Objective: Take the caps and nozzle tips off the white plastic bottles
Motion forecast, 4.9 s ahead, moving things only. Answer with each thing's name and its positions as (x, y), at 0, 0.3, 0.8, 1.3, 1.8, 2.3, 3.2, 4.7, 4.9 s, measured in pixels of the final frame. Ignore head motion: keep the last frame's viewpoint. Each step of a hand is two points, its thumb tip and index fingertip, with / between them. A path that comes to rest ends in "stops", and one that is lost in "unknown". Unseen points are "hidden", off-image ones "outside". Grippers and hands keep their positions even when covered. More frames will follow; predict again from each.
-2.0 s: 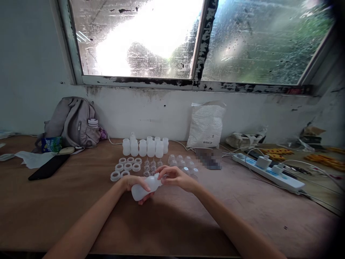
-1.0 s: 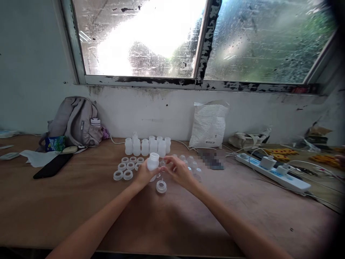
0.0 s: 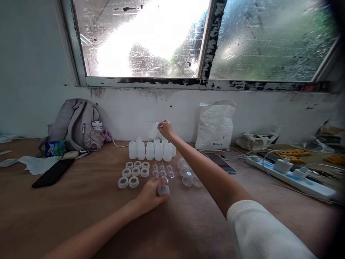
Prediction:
white plastic bottle: (154, 131) (150, 137) (149, 143) (148, 143) (156, 143) stops
white screw ring: (163, 191) (143, 174) (142, 176) (142, 179) (151, 197) (152, 200) (148, 190) (144, 183) (144, 183)
clear nozzle tip: (164, 187) (143, 173) (143, 174) (143, 178) (154, 195) (154, 198) (164, 189) (171, 180) (171, 180)
left hand: (169, 196)/(169, 185) (148, 178)/(144, 167) (146, 181)/(146, 169) (145, 184)/(147, 172) (153, 203)/(160, 188) (156, 206)/(157, 193) (151, 193)/(148, 191) (148, 187)/(144, 170) (148, 187)/(144, 171)
right hand: (159, 126)/(158, 126) (152, 132)/(151, 132) (152, 140)/(150, 140) (152, 138)/(148, 138) (156, 199)/(155, 194) (159, 200)/(153, 197) (169, 193)/(162, 183) (173, 182)/(172, 175) (173, 181)/(171, 175)

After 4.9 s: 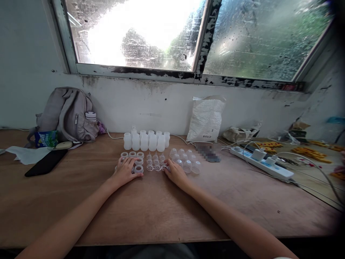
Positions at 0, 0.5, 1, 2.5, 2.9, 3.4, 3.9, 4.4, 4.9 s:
white plastic bottle: (134, 134) (134, 134) (134, 134) (166, 167) (170, 178) (166, 170) (171, 178) (166, 161) (174, 154)
clear dome cap: (134, 127) (134, 127) (134, 127) (172, 140) (172, 148) (172, 148) (171, 150) (169, 146) (152, 139)
white screw ring: (134, 131) (134, 131) (134, 131) (165, 147) (167, 156) (166, 155) (166, 158) (181, 149) (196, 141)
clear nozzle tip: hidden hidden hidden (168, 140) (170, 149) hidden hidden hidden hidden
left hand: (142, 174)/(139, 160) (143, 174)/(140, 161) (138, 161)/(137, 157) (176, 133)/(173, 133) (178, 147)/(180, 138) (176, 149)/(180, 142) (175, 148)/(176, 144) (172, 144)/(174, 144) (154, 130)/(151, 129)
right hand: (165, 168)/(164, 164) (165, 168)/(164, 164) (165, 168)/(165, 164) (176, 157)/(163, 164) (172, 167)/(164, 173) (163, 172)/(165, 167) (173, 172)/(163, 170) (166, 169)/(166, 163) (173, 160)/(176, 152)

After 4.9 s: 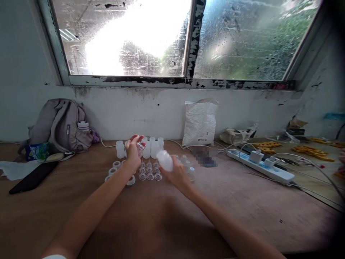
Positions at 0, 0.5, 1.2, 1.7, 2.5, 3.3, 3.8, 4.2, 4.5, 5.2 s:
white plastic bottle: (165, 161) (192, 147) (171, 154) (171, 164) (172, 172) (161, 162) (154, 166) (149, 154) (134, 135) (125, 141)
clear dome cap: (140, 147) (176, 183) (174, 186) stops
white screw ring: (186, 147) (200, 138) (181, 145) hidden hidden (170, 158) (166, 156) (169, 153) (169, 153) (166, 155)
clear nozzle tip: hidden (204, 134) (187, 141) hidden hidden (176, 156) (172, 156) (175, 154) (174, 154) (172, 156)
left hand: (141, 138)/(139, 137) (184, 195)/(185, 178) (174, 166)/(165, 145) (172, 170)/(169, 158) (178, 185)/(177, 180) (166, 173)/(166, 168) (159, 168)/(163, 156) (151, 156)/(149, 147) (136, 136)/(132, 131) (129, 141)/(127, 139)
right hand: (162, 168)/(166, 160) (188, 146)/(189, 143) (171, 155)/(172, 149) unknown

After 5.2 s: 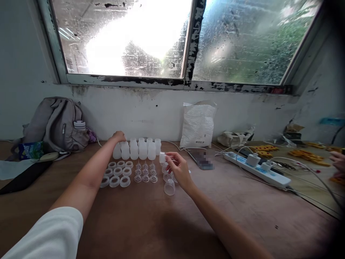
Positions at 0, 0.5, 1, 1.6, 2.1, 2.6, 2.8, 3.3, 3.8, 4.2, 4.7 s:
white screw ring: (162, 158) (162, 159) (159, 162) (152, 172) (139, 190) (137, 193) (137, 192) (128, 181) (129, 181) (128, 181) (98, 196)
clear nozzle tip: (168, 158) (166, 159) (163, 162) (153, 174) (129, 197) (123, 203) (125, 203) (126, 194) (122, 198) stops
left hand: (126, 142)/(124, 140) (128, 141)/(125, 142) (128, 140)/(124, 137) (130, 130)/(128, 130) (142, 200)/(145, 183) (142, 198)/(145, 188) (142, 198)/(145, 188) (130, 180)/(131, 178) (129, 179)/(131, 183) (128, 179)/(132, 183) (102, 199)/(105, 194)
right hand: (168, 158)/(166, 156) (167, 158)/(165, 158) (164, 161)/(162, 160) (157, 173)/(155, 170) (147, 193)/(143, 188) (146, 196)/(143, 193) (147, 197)/(143, 194) (148, 190)/(140, 183) (146, 193)/(141, 190) (144, 195)/(137, 191) (143, 194)/(138, 191)

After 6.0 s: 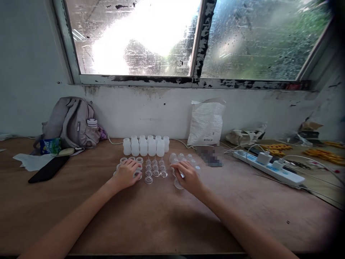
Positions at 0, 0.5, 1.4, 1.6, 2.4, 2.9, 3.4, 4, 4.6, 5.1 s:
white screw ring: (138, 175) (137, 177) (146, 180) (147, 183) (147, 184) (149, 181) (148, 184) (152, 186) stops
left hand: (140, 173)/(141, 170) (141, 181)/(139, 174) (148, 186)/(150, 174) (149, 188)/(151, 177) (150, 193)/(151, 181) (153, 189)/(153, 175) (149, 192)/(149, 180) (151, 185)/(152, 181) (148, 189)/(152, 183) (148, 189)/(151, 183)
right hand: (175, 170)/(169, 169) (161, 189)/(155, 187) (159, 189)/(153, 190) (161, 187)/(155, 190) (151, 182)/(150, 183) (154, 182)/(153, 181) (158, 183)/(156, 185) (158, 180)/(152, 177) (156, 188)/(153, 182) (155, 190)/(151, 181)

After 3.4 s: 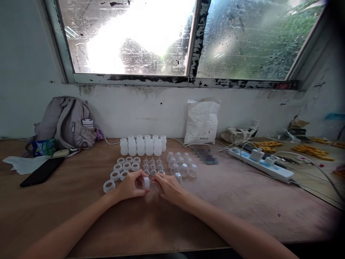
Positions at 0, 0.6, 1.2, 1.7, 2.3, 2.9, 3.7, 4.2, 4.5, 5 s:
clear nozzle tip: (151, 181) (151, 181) (150, 182) (150, 184) (150, 182) (151, 182) (146, 189) (146, 187) (144, 190) (139, 193)
left hand: (147, 191)/(147, 179) (149, 184)/(150, 181) (146, 188)/(149, 182) (146, 189)/(148, 183) (145, 185)/(149, 181) (148, 184)/(148, 184) (148, 187)/(148, 186) (146, 187)/(148, 183) (146, 188)/(148, 183) (143, 189)/(147, 183)
right hand: (156, 182)/(154, 184) (156, 179)/(150, 177) (154, 187)/(150, 181) (153, 189)/(149, 180) (154, 185)/(150, 178) (152, 185)/(151, 183) (153, 188)/(151, 185) (153, 188)/(149, 183) (152, 187)/(149, 185) (152, 197)/(145, 189)

